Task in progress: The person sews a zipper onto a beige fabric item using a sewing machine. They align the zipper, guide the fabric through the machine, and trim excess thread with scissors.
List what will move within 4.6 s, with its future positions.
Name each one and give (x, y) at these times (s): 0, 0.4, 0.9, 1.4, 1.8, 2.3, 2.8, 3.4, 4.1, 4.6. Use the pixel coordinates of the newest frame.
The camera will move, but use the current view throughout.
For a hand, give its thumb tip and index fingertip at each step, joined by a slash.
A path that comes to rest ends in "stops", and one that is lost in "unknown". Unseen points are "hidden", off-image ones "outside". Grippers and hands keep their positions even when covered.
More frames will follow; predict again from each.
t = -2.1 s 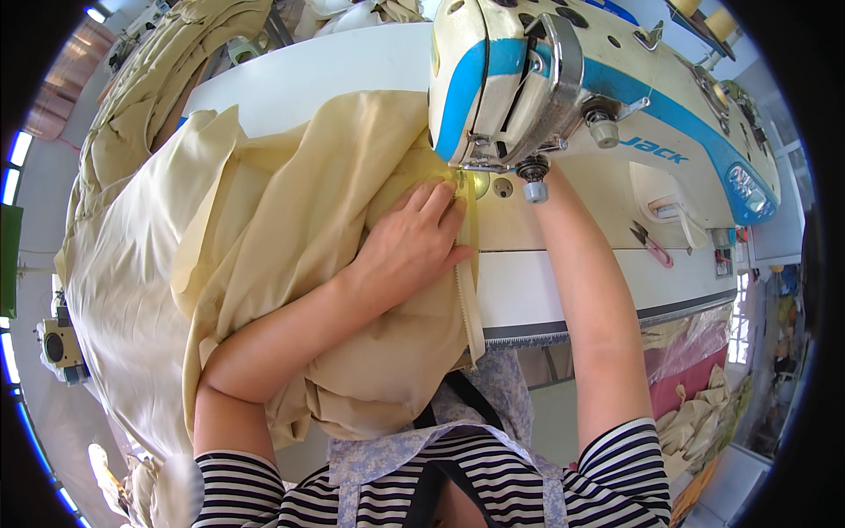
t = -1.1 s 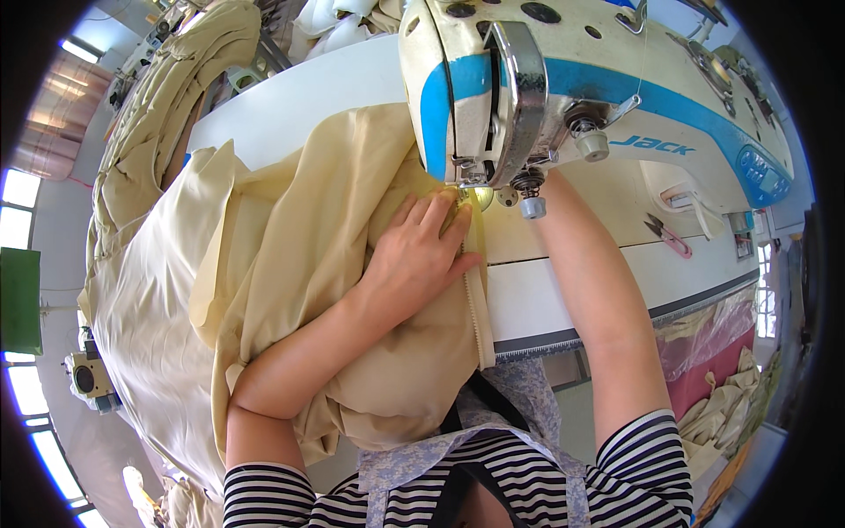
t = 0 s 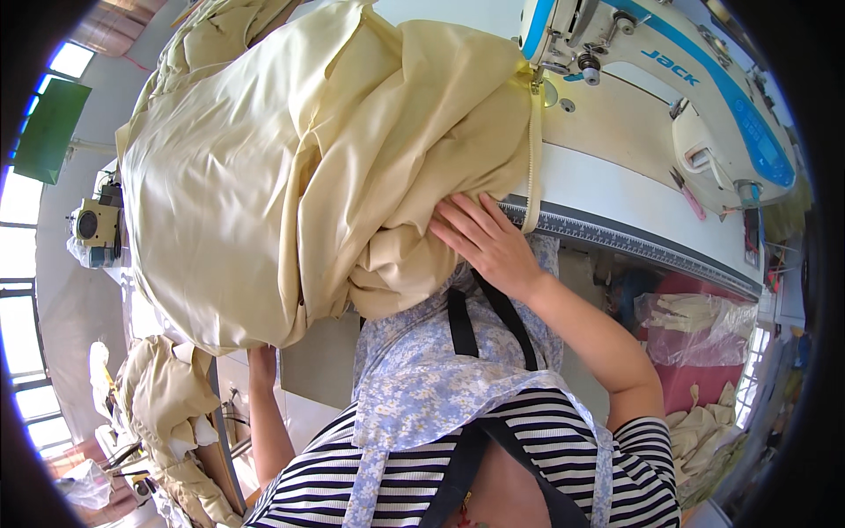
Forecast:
beige padded garment with white lining: (323, 178) (281, 202) (329, 101) (351, 111) (362, 103) (381, 98) (382, 105) (386, 104) (382, 79) (397, 83)
beige zipper: (535, 172) (535, 172) (535, 172) (531, 236) (507, 170) (513, 163) (517, 185) (531, 182) (530, 164) (529, 170)
left hand: (253, 328)/(263, 316) (69, 315)/(65, 280) (484, 144)/(499, 118) (497, 190)/(527, 164) (485, 132)/(515, 111) (498, 127)/(520, 116) (497, 147)/(525, 139) (506, 163)/(524, 155) (508, 144)/(529, 128) (497, 164)/(521, 148)
right hand: (461, 244)/(433, 218) (442, 266)/(425, 251) (452, 278)/(459, 264) (509, 274)/(500, 274) (505, 224)/(502, 199) (506, 186)/(502, 168) (511, 236)/(508, 223) (509, 255)/(510, 243) (522, 212)/(522, 199) (517, 242)/(513, 223)

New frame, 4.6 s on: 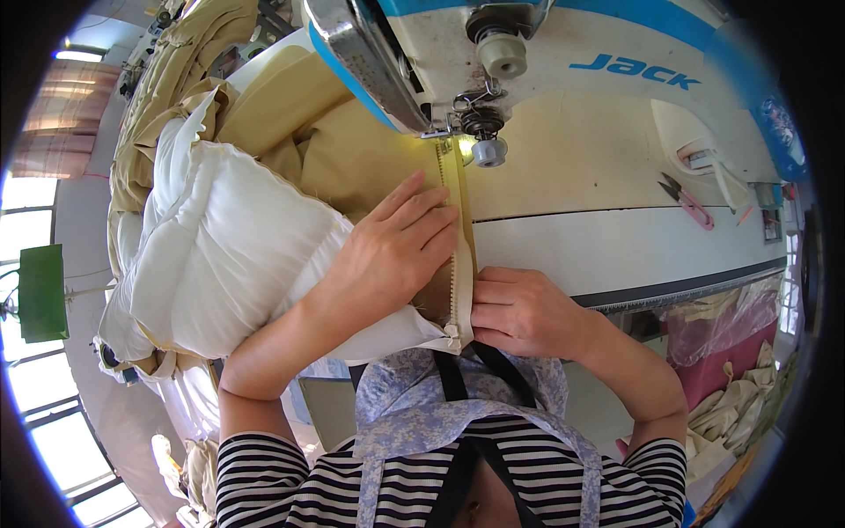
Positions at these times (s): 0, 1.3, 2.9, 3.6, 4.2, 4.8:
beige padded garment with white lining: (284, 211) (270, 222) (257, 275) (263, 268) (266, 259) (272, 262)
beige zipper: (462, 264) (440, 252) (476, 253) (476, 253) (478, 245) (461, 258)
left hand: (429, 255)/(451, 226) (421, 235)/(444, 204) (387, 468)/(360, 458) (368, 239)/(387, 212) (452, 202)/(455, 173) (422, 222)/(418, 213)
right hand: (474, 334)/(461, 321) (449, 353)/(442, 338) (420, 395)/(395, 382) (424, 396)/(403, 387) (474, 266)/(482, 268) (467, 295)/(480, 295)

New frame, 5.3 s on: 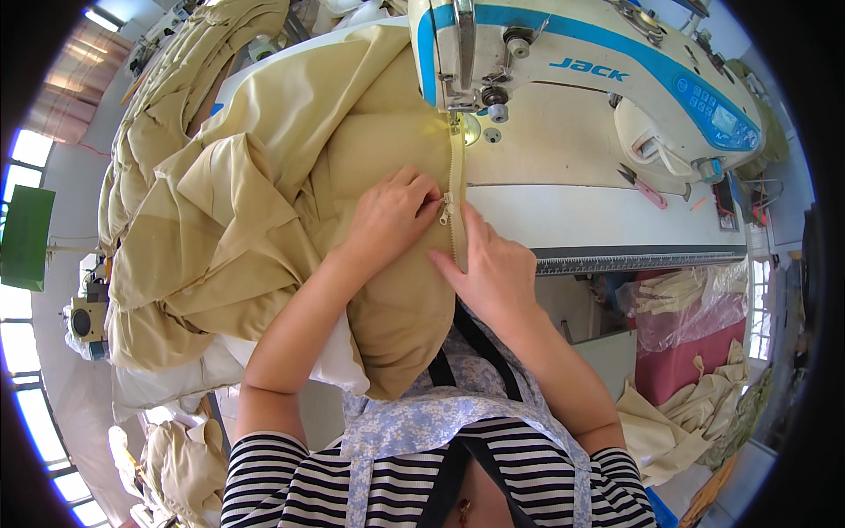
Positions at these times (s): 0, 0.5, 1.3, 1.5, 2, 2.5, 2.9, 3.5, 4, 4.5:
beige padded garment with white lining: (291, 211) (284, 206) (271, 218) (273, 218) (275, 216) (277, 220) (277, 223) (275, 222) (277, 218) (282, 213)
beige zipper: (457, 218) (461, 191) (463, 180) (463, 179) (464, 183) (461, 189) stops
left hand: (433, 201)/(427, 196) (443, 197)/(439, 194) (445, 131)/(440, 131) (442, 120)/(438, 120) (444, 137)/(441, 134) (440, 207)/(433, 203) (447, 203)/(438, 203) (448, 152)/(443, 153) (445, 132)/(440, 131) (442, 136)/(434, 131)

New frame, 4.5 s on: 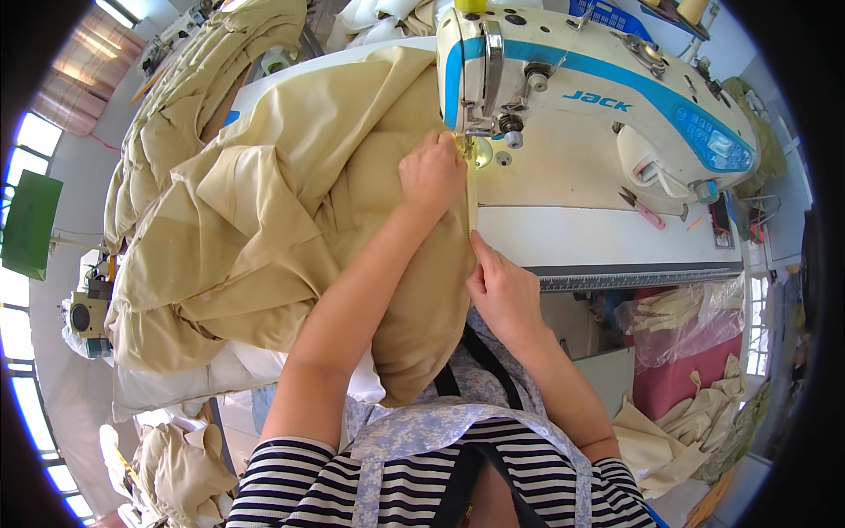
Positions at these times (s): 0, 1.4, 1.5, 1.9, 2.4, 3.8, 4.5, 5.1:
beige padded garment with white lining: (297, 224) (318, 221) (321, 217) (332, 205) (327, 197) (334, 189) (299, 214) (277, 222)
beige zipper: (473, 211) (444, 245) (443, 242) (461, 249) (474, 246) (476, 230) (485, 242) (485, 242)
left hand: (454, 157)/(447, 153) (425, 202)/(448, 178) (433, 195)/(448, 177) (449, 214)/(462, 206) (450, 223)/(470, 211) (453, 221)/(464, 206) (338, 300)/(352, 299) (123, 245)/(136, 239)
right hand: (478, 272)/(475, 233) (477, 289)/(468, 267) (466, 291)/(456, 276) (466, 313)/(460, 306) (468, 318)/(452, 305) (464, 283)/(457, 271) (431, 318)/(418, 273) (399, 378)/(396, 367)

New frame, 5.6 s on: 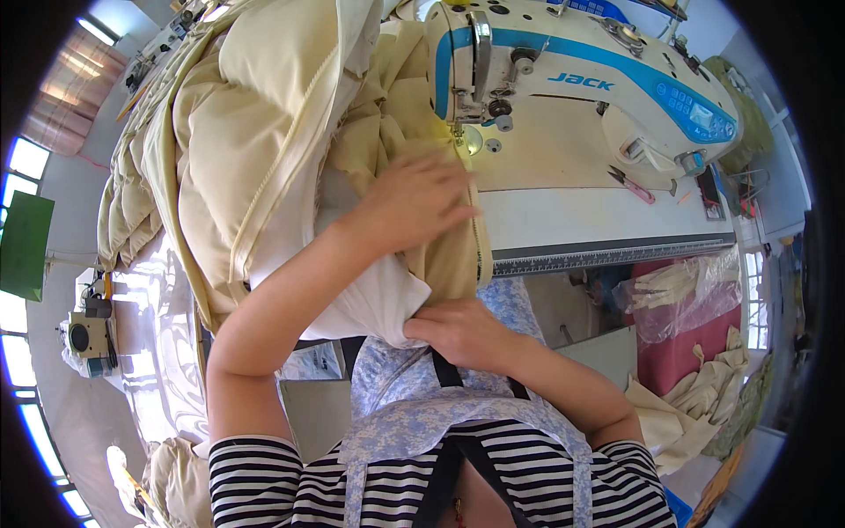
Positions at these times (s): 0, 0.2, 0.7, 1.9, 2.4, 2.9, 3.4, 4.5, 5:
beige padded garment with white lining: (310, 172) (326, 177) (321, 184) (334, 164) (321, 156) (329, 154) (334, 148) (318, 185) (324, 190)
beige zipper: (482, 231) (482, 231) (473, 262) (474, 234) (475, 223) (458, 233) (465, 231) (474, 244) (474, 244)
left hand: (452, 208)/(460, 174) (391, 216)/(396, 174) (444, 238)/(474, 204) (453, 228)/(467, 211) (445, 209)/(459, 191) (437, 225)/(454, 197) (444, 225)/(462, 199) (425, 324)/(411, 308) (421, 256)/(449, 229)
right hand: (424, 336)/(415, 331) (459, 332)/(459, 322) (482, 325)/(472, 322) (476, 306)/(466, 294) (476, 280)/(468, 265) (474, 281)/(467, 271) (477, 281)/(471, 270) (450, 330)/(425, 303) (452, 349)/(444, 301)

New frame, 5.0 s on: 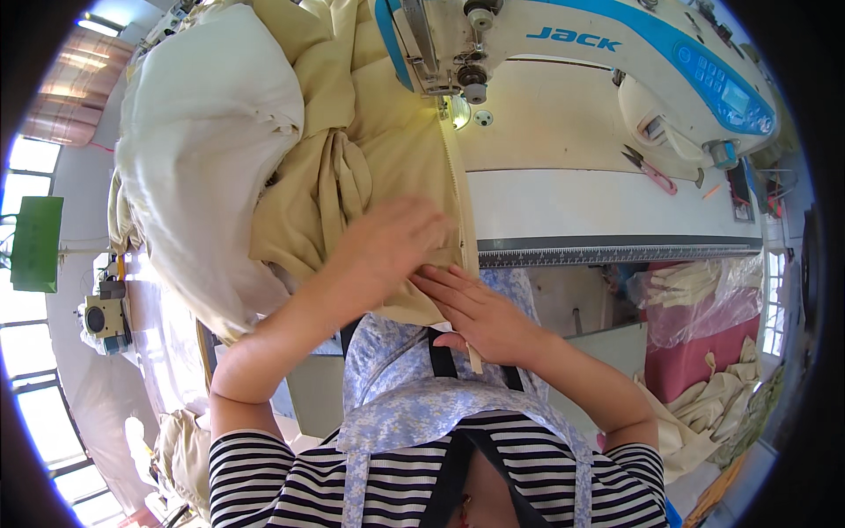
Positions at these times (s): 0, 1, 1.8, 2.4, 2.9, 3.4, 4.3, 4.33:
beige padded garment with white lining: (291, 178) (299, 156) (287, 152) (291, 144) (293, 142) (289, 150) (291, 183) (293, 182)
beige zipper: (466, 238) (448, 237) (465, 222) (453, 202) (453, 203) (454, 190) (468, 171) (468, 171)
left hand: (401, 242)/(431, 214) (443, 209)/(451, 196) (438, 196)/(447, 178) (427, 230)/(447, 197) (425, 221)/(443, 197) (430, 221)/(445, 194) (385, 346)/(377, 339) (386, 363)/(382, 355)
right hand: (430, 344)/(424, 291) (469, 276)/(450, 258) (473, 262)/(461, 249) (463, 260)/(456, 242) (460, 265)/(457, 255) (458, 258)/(457, 246) (437, 267)/(415, 244) (440, 274)/(420, 254)

